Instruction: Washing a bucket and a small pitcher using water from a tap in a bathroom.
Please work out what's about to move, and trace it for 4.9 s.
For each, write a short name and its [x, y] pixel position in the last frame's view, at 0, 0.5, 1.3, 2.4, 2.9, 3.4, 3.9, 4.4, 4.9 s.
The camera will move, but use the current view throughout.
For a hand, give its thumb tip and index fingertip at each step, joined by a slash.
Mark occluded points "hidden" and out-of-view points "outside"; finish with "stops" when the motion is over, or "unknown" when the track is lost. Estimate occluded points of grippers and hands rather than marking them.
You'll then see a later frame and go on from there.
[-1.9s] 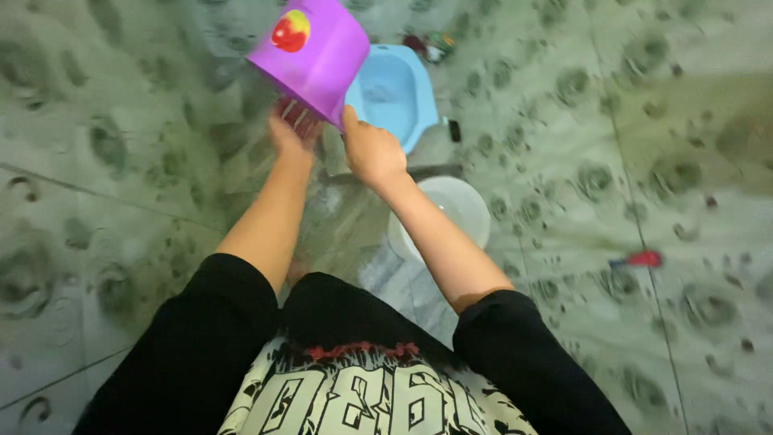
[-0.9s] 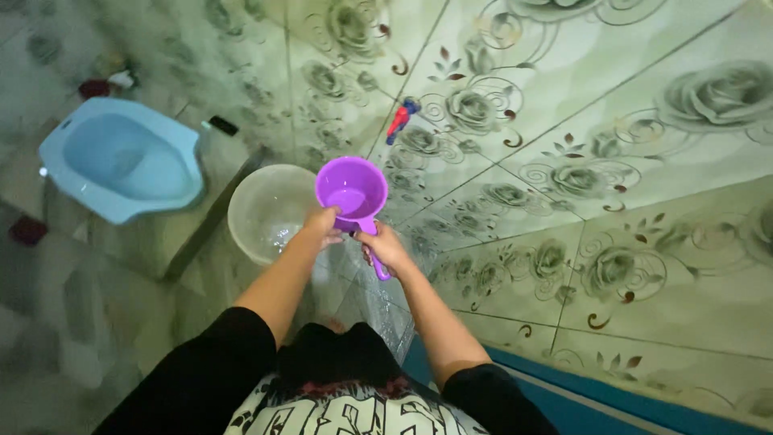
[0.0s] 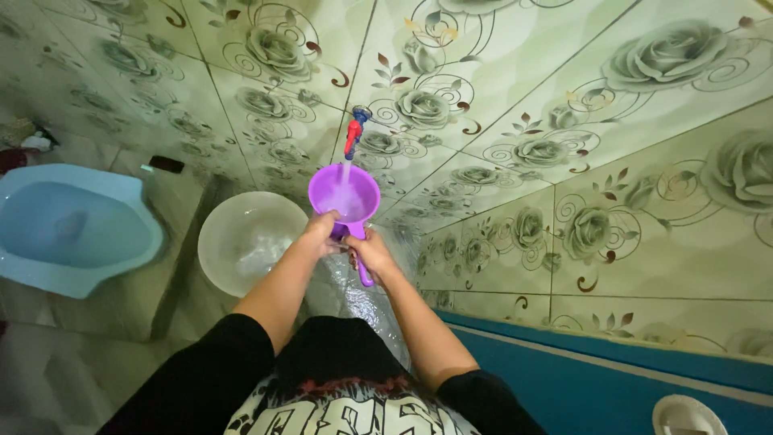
purple plastic water dipper: [344, 198] [342, 194] [341, 191] [364, 195] [365, 202] [364, 200] [367, 202] [375, 205] [446, 227]
left hand: [341, 213]/[343, 218] [342, 209]/[345, 210] [341, 209]/[344, 207] [360, 212]/[362, 222] [348, 198]/[350, 189] [341, 203]/[345, 188] [343, 202]/[347, 190] [352, 203]/[353, 193] [377, 204]/[377, 209]
right hand: [344, 239]/[346, 238] [340, 238]/[345, 234] [356, 223]/[348, 230] [368, 229]/[368, 233] [369, 234]/[372, 240] [369, 231]/[368, 237] [372, 234]/[371, 238] [377, 243]/[379, 244] [426, 251]/[431, 253]

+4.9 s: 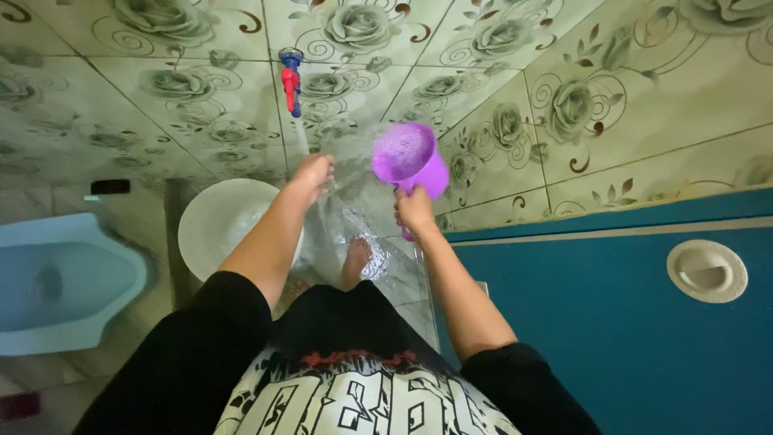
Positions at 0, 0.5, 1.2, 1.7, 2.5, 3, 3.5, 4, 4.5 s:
purple plastic water dipper: [409, 160] [445, 187] [467, 147] [445, 160] [315, 204] [296, 185] [288, 175] stops
left hand: [333, 158]/[334, 164] [347, 161]/[348, 167] [386, 148]/[384, 152] [331, 160]/[334, 161] [282, 192]/[285, 189] [272, 190]/[272, 163] [260, 182]/[253, 155] [258, 168]/[246, 137] [258, 166]/[249, 139]
right hand: [397, 190]/[402, 192] [418, 212]/[430, 208] [448, 207]/[455, 193] [422, 210]/[430, 194] [323, 232]/[326, 234] [303, 224]/[313, 223] [300, 212]/[306, 211] [301, 194]/[307, 202] [303, 195]/[305, 204]

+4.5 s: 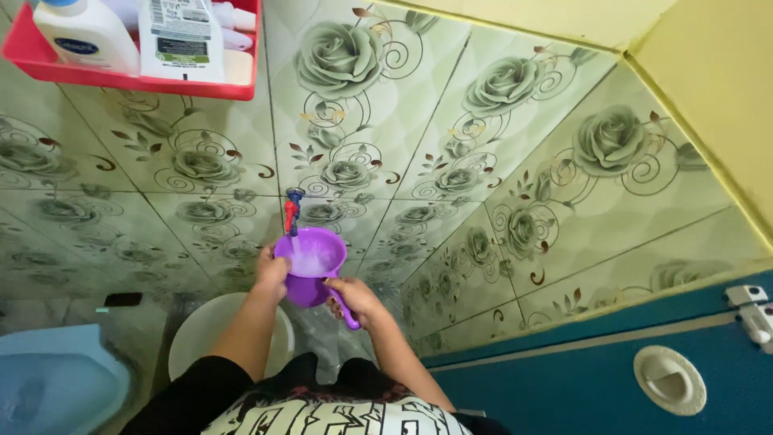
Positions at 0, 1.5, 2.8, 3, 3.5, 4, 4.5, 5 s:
purple plastic water dipper: [310, 263] [320, 264] [456, 293] [463, 283] [457, 265] [435, 258] [365, 270] [315, 303]
left hand: [289, 261]/[285, 240] [301, 256]/[297, 234] [337, 258]/[336, 261] [329, 259]/[329, 264] [318, 260]/[313, 265] [319, 258]/[319, 260] [299, 264]/[303, 264] [283, 281]/[280, 280]
right hand: [325, 281]/[326, 289] [334, 282]/[333, 291] [479, 281]/[479, 284] [463, 274]/[467, 278] [437, 283]/[433, 295] [409, 296]/[423, 287] [356, 300]/[367, 288] [314, 325]/[320, 326]

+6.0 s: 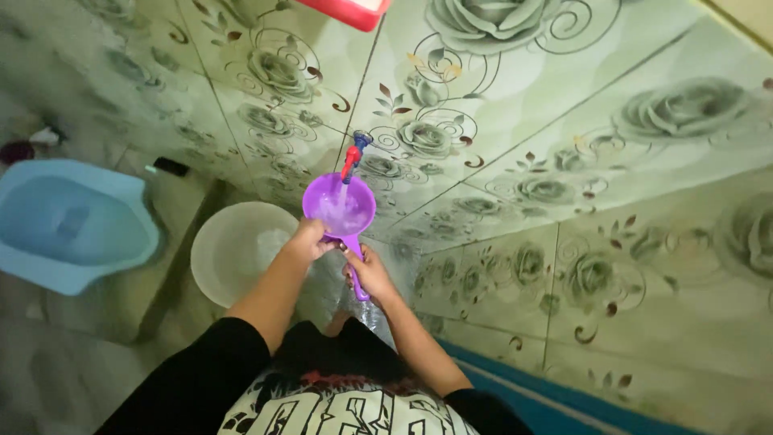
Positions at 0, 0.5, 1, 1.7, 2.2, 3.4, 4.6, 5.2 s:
purple plastic water dipper: [338, 208] [329, 205] [338, 200] [298, 220] [298, 219] [178, 357] [231, 303] [307, 237]
left hand: [331, 224]/[337, 215] [324, 224]/[301, 212] [332, 219]/[317, 208] [302, 234]/[277, 231] [300, 235]/[282, 228] [157, 391]/[183, 368] [180, 327]/[199, 309] [263, 233]/[279, 224]
right hand: [346, 251]/[346, 253] [379, 193]/[378, 198] [372, 194]/[368, 197] [328, 249]/[324, 246] [323, 256]/[326, 256] [238, 357]/[233, 340] [277, 314]/[282, 310] [334, 261]/[340, 263]

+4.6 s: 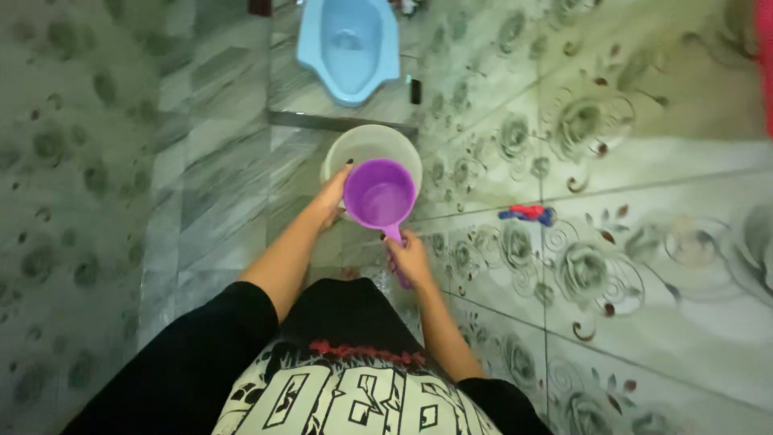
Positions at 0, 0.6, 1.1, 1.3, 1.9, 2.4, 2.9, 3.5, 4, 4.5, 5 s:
purple plastic water dipper: [379, 195] [465, 231] [481, 241] [482, 239] stops
left hand: [349, 166]/[360, 169] [454, 194]/[461, 201] [477, 205]/[478, 212] [478, 204]/[474, 213] [484, 203]/[483, 204] [488, 199]/[484, 198] [482, 196]/[478, 196] [484, 197]/[480, 197] [485, 198]/[483, 197] [486, 201]/[487, 201] [481, 203]/[477, 200]
right hand: [387, 237]/[389, 238] [457, 266]/[453, 270] [469, 271]/[466, 280] [471, 269]/[468, 277] [472, 268]/[468, 275] [480, 267]/[476, 271] [476, 263]/[472, 273] [477, 264]/[474, 274] [476, 264]/[472, 275] [475, 266]/[469, 271] [472, 270]/[469, 272]

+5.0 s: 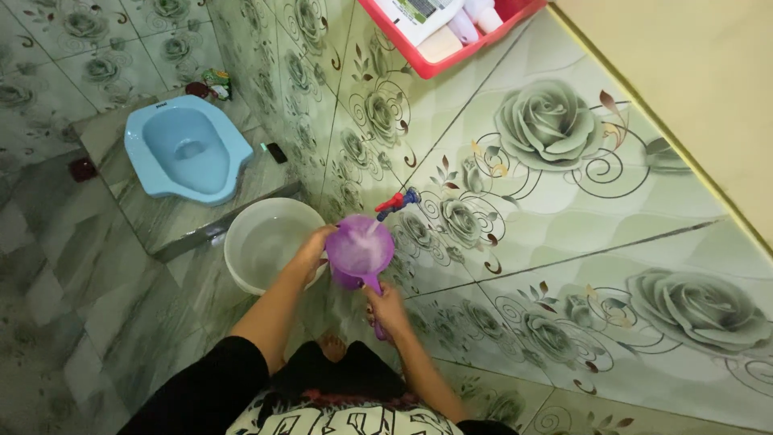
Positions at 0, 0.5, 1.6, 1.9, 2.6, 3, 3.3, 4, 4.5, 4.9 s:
purple plastic water dipper: [360, 250] [308, 255] [25, 396] outside [47, 350] [203, 289] [261, 278] [353, 252] stops
left hand: [335, 228]/[339, 226] [275, 240]/[288, 240] outside outside [15, 418]/[65, 376] [160, 292]/[180, 288] [237, 266]/[239, 269] [334, 254]/[330, 234] [340, 248]/[337, 230] [338, 249]/[335, 229]
right hand: [365, 285]/[366, 290] [322, 294]/[329, 295] [61, 395]/[55, 382] [50, 428]/[45, 417] [110, 353]/[106, 343] [233, 310]/[244, 307] [289, 292]/[298, 306] [371, 276]/[371, 291] stops

